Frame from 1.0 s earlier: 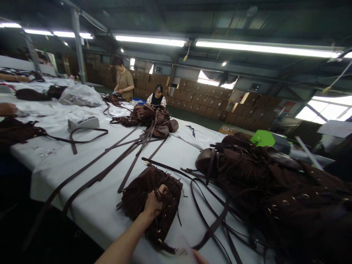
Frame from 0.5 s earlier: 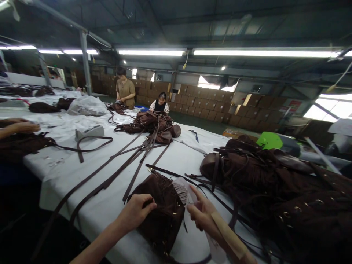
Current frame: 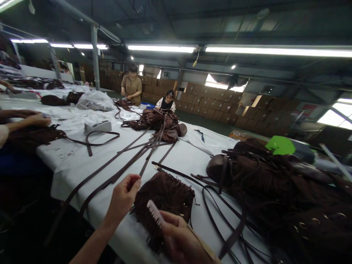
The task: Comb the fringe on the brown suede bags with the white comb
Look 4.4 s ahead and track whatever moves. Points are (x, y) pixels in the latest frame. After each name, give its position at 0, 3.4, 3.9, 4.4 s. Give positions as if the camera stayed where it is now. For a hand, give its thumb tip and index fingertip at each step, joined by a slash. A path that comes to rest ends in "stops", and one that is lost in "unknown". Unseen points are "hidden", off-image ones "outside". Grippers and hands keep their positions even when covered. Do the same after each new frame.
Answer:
left hand: (143, 182)/(143, 183) (185, 200)/(183, 209) (171, 237)/(165, 215) (164, 238)/(160, 230)

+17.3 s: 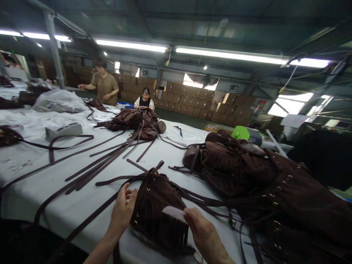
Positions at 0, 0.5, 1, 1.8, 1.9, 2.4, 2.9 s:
white comb: (176, 214) (159, 215) (173, 215) (178, 207) (178, 206) (181, 202) (159, 198)
brown suede fringed bag: (159, 210) (157, 205) (155, 212) (161, 210) (156, 201) (151, 196) (152, 198)
left hand: (140, 196)/(137, 188) (149, 179)/(152, 186) (143, 184)/(145, 186) (166, 191)/(167, 194) (162, 184)/(164, 186) (144, 198)/(142, 211) (143, 182)/(148, 181)
right hand: (186, 215)/(181, 217) (171, 208)/(168, 212) (176, 216)/(172, 222) unknown

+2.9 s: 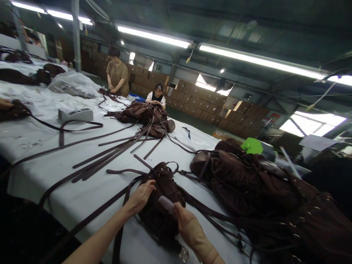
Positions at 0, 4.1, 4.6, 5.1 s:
white comb: (168, 205) hidden (156, 256) (174, 244)
brown suede fringed bag: (161, 203) (163, 224) (165, 228) (165, 228)
left hand: (153, 184)/(158, 184) outside outside (154, 242)/(149, 222)

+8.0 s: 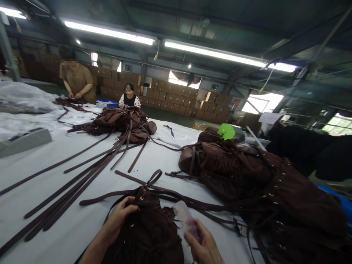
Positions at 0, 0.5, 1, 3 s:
white comb: (186, 220) (198, 231) (213, 244) (166, 250)
brown suede fringed bag: (147, 233) (151, 235) (167, 252) hidden
left hand: (138, 204)/(138, 202) (157, 179)/(155, 180) (148, 220)/(142, 226) unknown

